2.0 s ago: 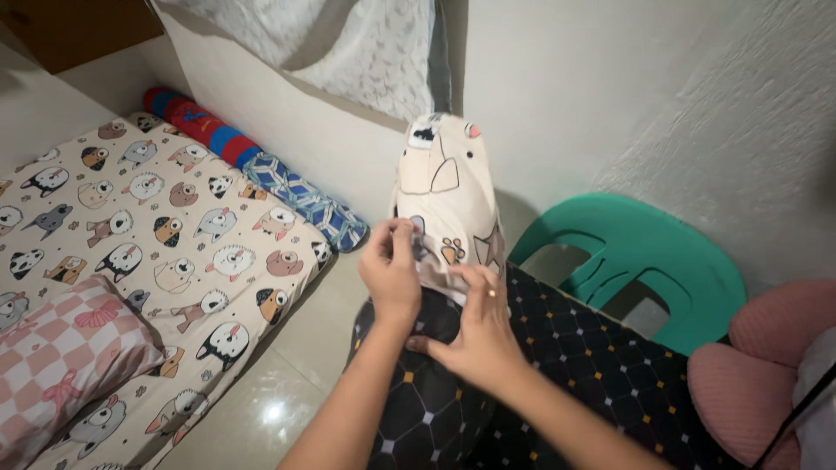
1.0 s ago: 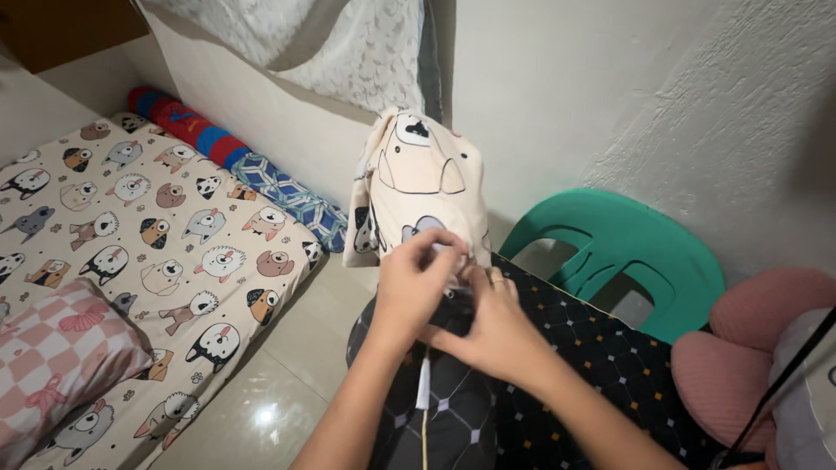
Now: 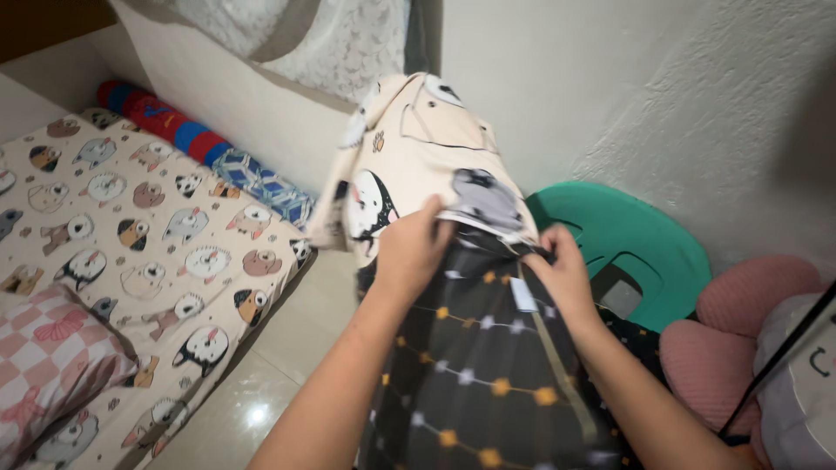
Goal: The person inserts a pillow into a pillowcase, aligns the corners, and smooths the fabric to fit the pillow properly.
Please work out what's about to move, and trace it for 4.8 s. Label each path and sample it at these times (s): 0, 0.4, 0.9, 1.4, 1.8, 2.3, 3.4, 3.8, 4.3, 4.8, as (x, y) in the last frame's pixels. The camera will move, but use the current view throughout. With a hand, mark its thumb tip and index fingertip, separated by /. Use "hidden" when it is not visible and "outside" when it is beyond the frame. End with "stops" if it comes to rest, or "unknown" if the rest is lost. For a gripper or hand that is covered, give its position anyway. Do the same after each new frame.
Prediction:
black diamond-patterned pillow: (470, 339) (488, 371) (485, 374) (477, 371) (467, 376) (468, 365) (454, 338) (450, 354) (445, 359) (452, 364)
cream dog-print pillowcase: (421, 167) (444, 191) (474, 212) (465, 214) (496, 228) (492, 220) (509, 196) (498, 203) (482, 208) (473, 200)
left hand: (451, 221)/(439, 217) (502, 267)/(486, 257) (463, 296)/(468, 286) (456, 286)/(462, 271) (410, 277)/(398, 258) (450, 255)/(447, 238) (448, 241)/(459, 242) (443, 260)/(420, 233) (409, 250)/(412, 238) (465, 264)/(452, 246)
right hand: (523, 258)/(539, 252) (519, 302)/(532, 250) (514, 306)/(519, 299) (488, 296)/(492, 267) (488, 347)/(495, 341) (465, 304)/(488, 262) (503, 268)/(516, 243) (475, 296)/(478, 275) (452, 284)/(469, 262) (479, 231)/(478, 206)

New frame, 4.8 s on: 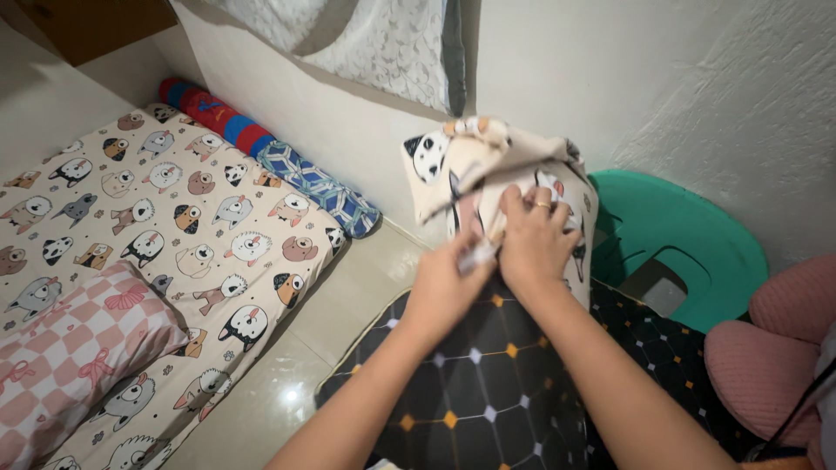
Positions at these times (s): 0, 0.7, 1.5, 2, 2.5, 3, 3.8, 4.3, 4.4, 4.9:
black diamond-patterned pillow: (477, 359) (456, 358) (440, 338) (348, 363) (332, 341) (357, 359) (360, 346) (361, 341) (348, 330) (247, 311)
cream dog-print pillowcase: (503, 193) (474, 220) (434, 204) (288, 181) (250, 212) (298, 208) (286, 232) (299, 214) (286, 200) (257, 164)
left hand: (493, 258)/(480, 239) (438, 286)/(428, 248) (411, 235)/(406, 213) (370, 232)/(385, 214) (263, 279)/(269, 254) (355, 261)/(348, 236) (356, 282)/(355, 261) (350, 287)/(361, 266) (334, 275)/(351, 259) (207, 289)/(225, 276)
right hand: (509, 226)/(508, 199) (478, 279)/(490, 265) (506, 278)/(508, 251) (332, 307)/(369, 247) (370, 296)/(346, 244) (355, 312)/(353, 279) (383, 208)/(393, 184) (376, 190)/(383, 175) (361, 202)/(362, 164) (359, 149)/(345, 138)

